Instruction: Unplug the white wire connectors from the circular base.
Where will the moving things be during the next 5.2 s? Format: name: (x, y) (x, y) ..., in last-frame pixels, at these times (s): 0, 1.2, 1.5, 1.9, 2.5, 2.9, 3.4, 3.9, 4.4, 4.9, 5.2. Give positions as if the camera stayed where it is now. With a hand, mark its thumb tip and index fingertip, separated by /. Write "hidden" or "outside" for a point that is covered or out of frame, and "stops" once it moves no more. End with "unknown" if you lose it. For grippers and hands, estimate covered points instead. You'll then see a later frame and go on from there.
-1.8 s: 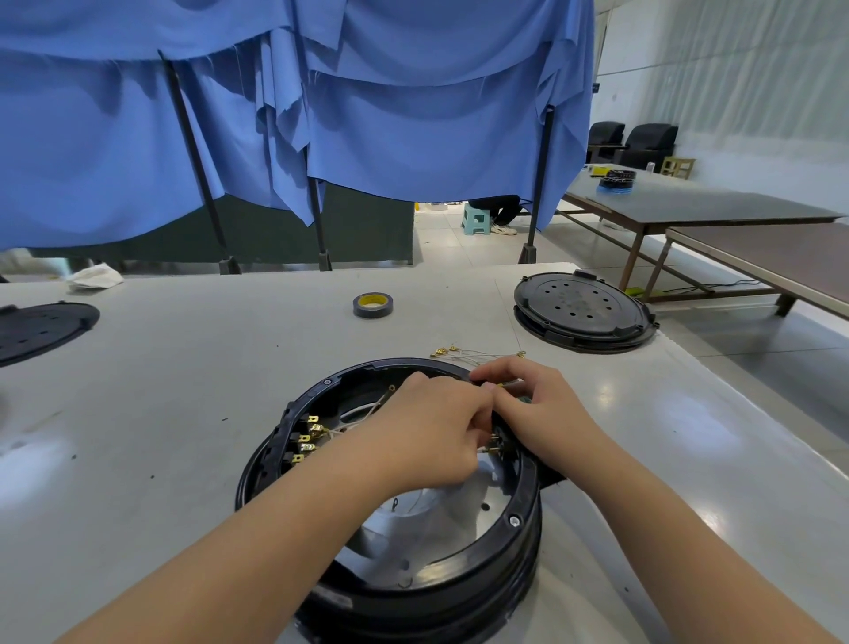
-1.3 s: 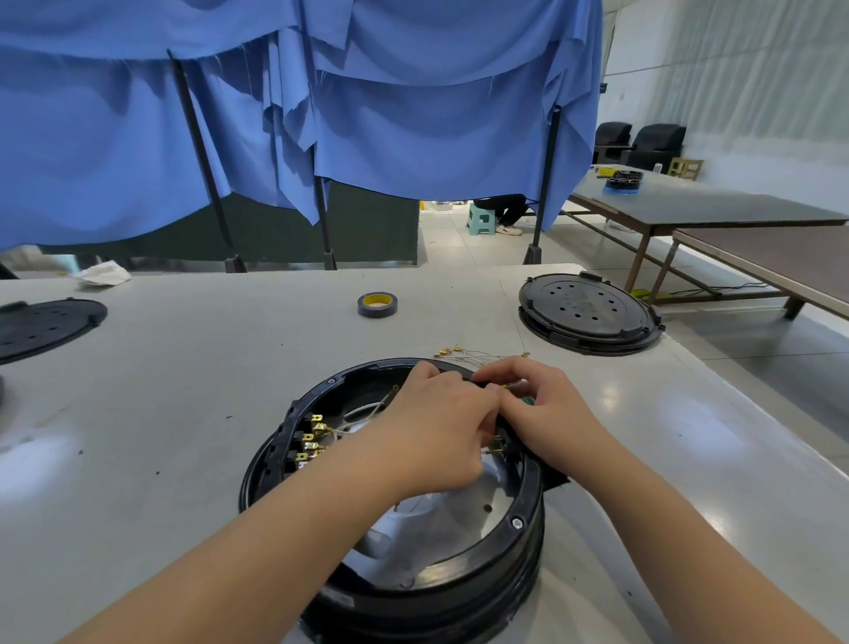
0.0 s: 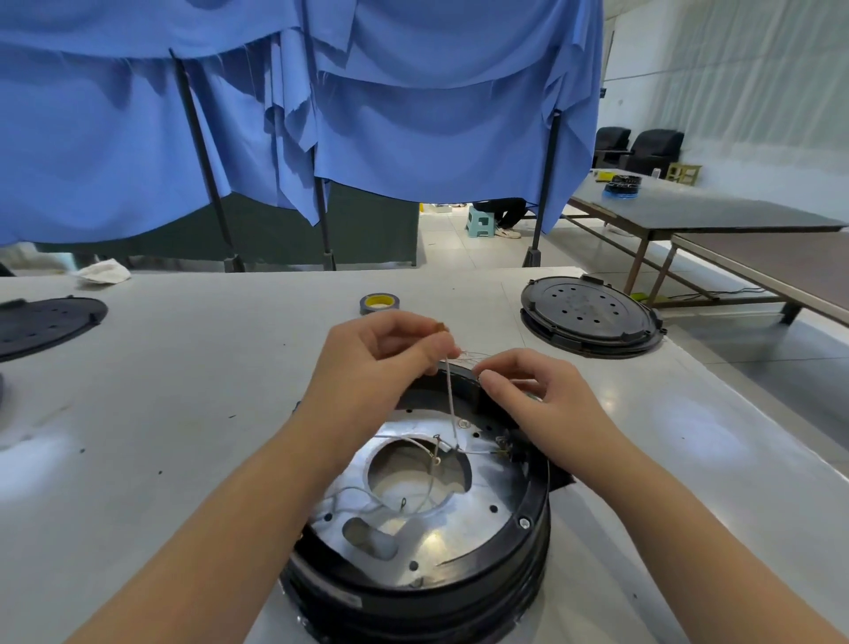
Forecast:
white wire with ring terminal: (450, 390) (533, 369) (529, 367) (529, 372) (529, 383) stops
white wire with brass spade connectors: hidden (385, 439) (385, 439) (385, 439) (339, 441) (341, 445) (342, 445) (343, 431) (334, 441) stops
left hand: (450, 337)/(447, 332) (327, 395)/(329, 347) (321, 400)/(330, 352) (305, 403)/(329, 366) (325, 401)/(337, 375) stops
right hand: (481, 373)/(473, 373) (552, 380)/(542, 383) (544, 371)/(541, 382) (466, 341)/(458, 348) (325, 431)/(320, 430) (333, 434)/(319, 432) (333, 426)/(331, 428) (340, 422)/(336, 413) (329, 443)/(327, 449) (330, 446)/(339, 450) (329, 449)/(342, 450)

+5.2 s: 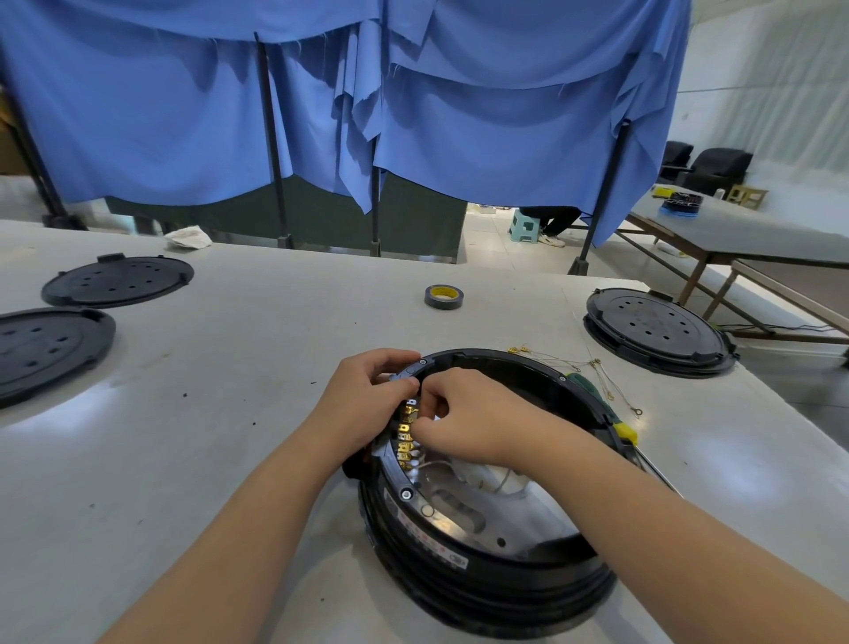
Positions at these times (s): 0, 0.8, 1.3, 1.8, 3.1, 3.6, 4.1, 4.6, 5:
white wire with brass spade connectors: (418, 420) (422, 421) (422, 416) (417, 457) (418, 466) (421, 461) (419, 461) stops
right hand: (415, 424)/(428, 426) (423, 420)/(433, 426) (425, 411)/(416, 411) (416, 456)/(416, 456) (421, 453)/(420, 457) (416, 443)/(420, 451) (418, 454)/(422, 461) (402, 456)/(415, 464) (403, 456)/(414, 462)

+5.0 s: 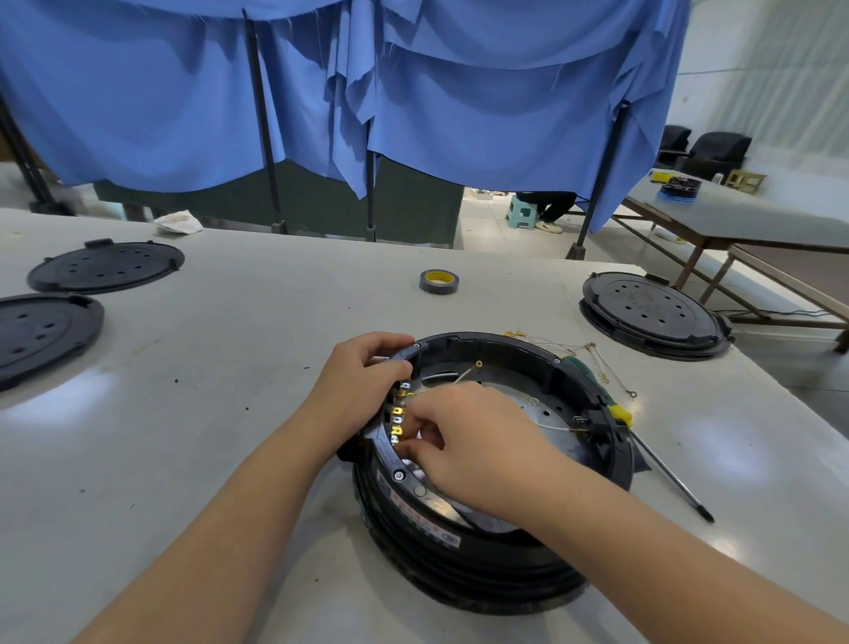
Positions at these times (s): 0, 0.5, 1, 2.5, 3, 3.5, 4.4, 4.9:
white wire with brass spade connectors: (412, 437) (411, 434) (493, 369) (584, 310) (567, 342) (571, 343) (568, 336) (566, 330)
white wire with brass ring and spade ends: (462, 376) (462, 376) (462, 376) (462, 376) (462, 376) (462, 376) (462, 376) (417, 396)
right hand: (397, 438)/(408, 445) (401, 428)/(413, 435) (485, 340)/(484, 350) (590, 317)/(589, 313) (562, 353)/(568, 341) (585, 360)/(571, 359) (549, 317)/(542, 315) (419, 382)/(408, 383)

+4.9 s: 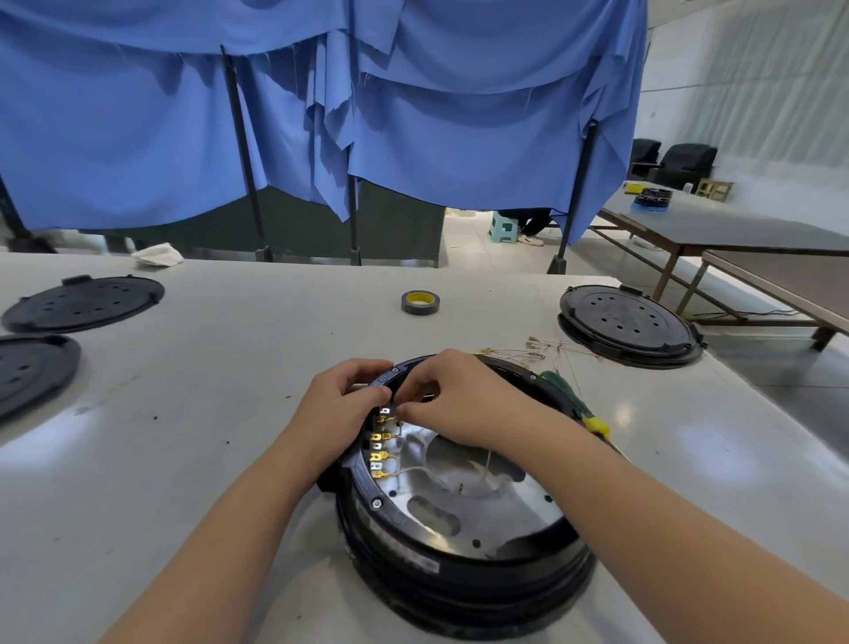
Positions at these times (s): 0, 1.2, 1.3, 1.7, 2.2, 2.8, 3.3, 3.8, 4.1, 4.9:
right hand: (399, 407)/(388, 408) (393, 413)/(398, 422) (393, 413)/(399, 422) (392, 414)/(400, 422) (392, 412)/(396, 420) (392, 415)/(396, 418) (395, 416)/(396, 423) (392, 414)/(398, 419) (395, 414)/(401, 420) (405, 419)/(413, 424)

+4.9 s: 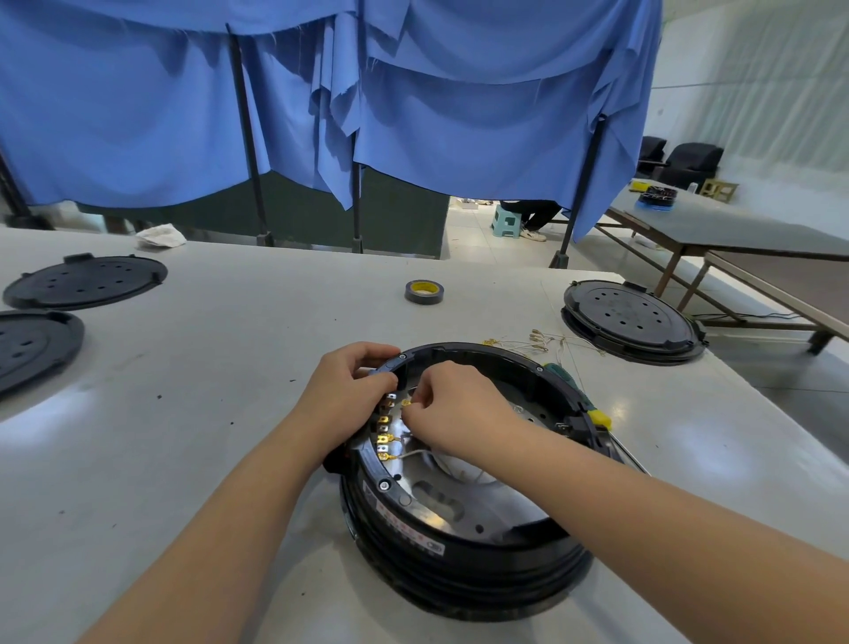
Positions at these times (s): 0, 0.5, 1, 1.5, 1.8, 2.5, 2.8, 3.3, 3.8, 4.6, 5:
white wire with brass ring and spade ends: (407, 402) (403, 403) hidden hidden hidden hidden (434, 407) stops
curved white wire with brass connector: (419, 451) (419, 451) hidden hidden hidden hidden hidden hidden hidden (402, 463) (416, 461)
left hand: (390, 379)/(404, 352) (392, 380)/(405, 352) (392, 378)/(405, 350) (391, 378)/(405, 351) (391, 378)/(405, 351) (394, 382)/(407, 355) (392, 380)/(407, 355) (394, 381)/(408, 355) (392, 380)/(407, 354) (395, 377)/(408, 353) (406, 384)/(371, 384)
right hand: (410, 404)/(417, 410) (409, 398)/(404, 399) (397, 429)/(407, 444) (394, 441)/(410, 449) (399, 435)/(400, 428) (392, 451)/(403, 451) (410, 450)/(408, 447) (405, 452)/(402, 448) (402, 452)/(399, 445) (400, 451)/(411, 460) (384, 463)/(391, 454)

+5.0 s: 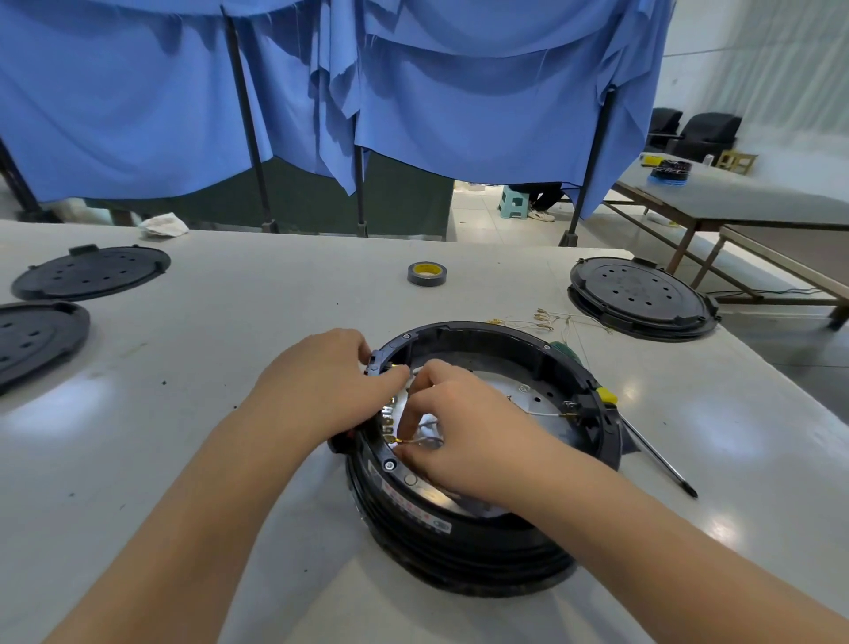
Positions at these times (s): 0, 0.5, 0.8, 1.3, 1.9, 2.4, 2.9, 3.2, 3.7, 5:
curved white wire with brass connector: (417, 441) (415, 441) (404, 444) (403, 440) (399, 441) (399, 441) (399, 441) (400, 441) (398, 440) (413, 410)
left hand: (406, 365)/(371, 365) (397, 364)/(378, 382) (396, 365)/(381, 378) (396, 365)/(382, 378) (398, 366)/(383, 379) (396, 366)/(384, 382) (396, 364)/(384, 384) (396, 364)/(386, 385) (397, 365)/(387, 385) (396, 365)/(390, 379)
right hand: (384, 443)/(391, 434) (409, 442)/(403, 431) (421, 424)/(391, 436) (387, 440)/(402, 450) (400, 434)/(416, 438) (401, 434)/(414, 437) (401, 435)/(413, 439) (406, 433)/(418, 438) (406, 433)/(414, 437) (412, 404)/(411, 414)

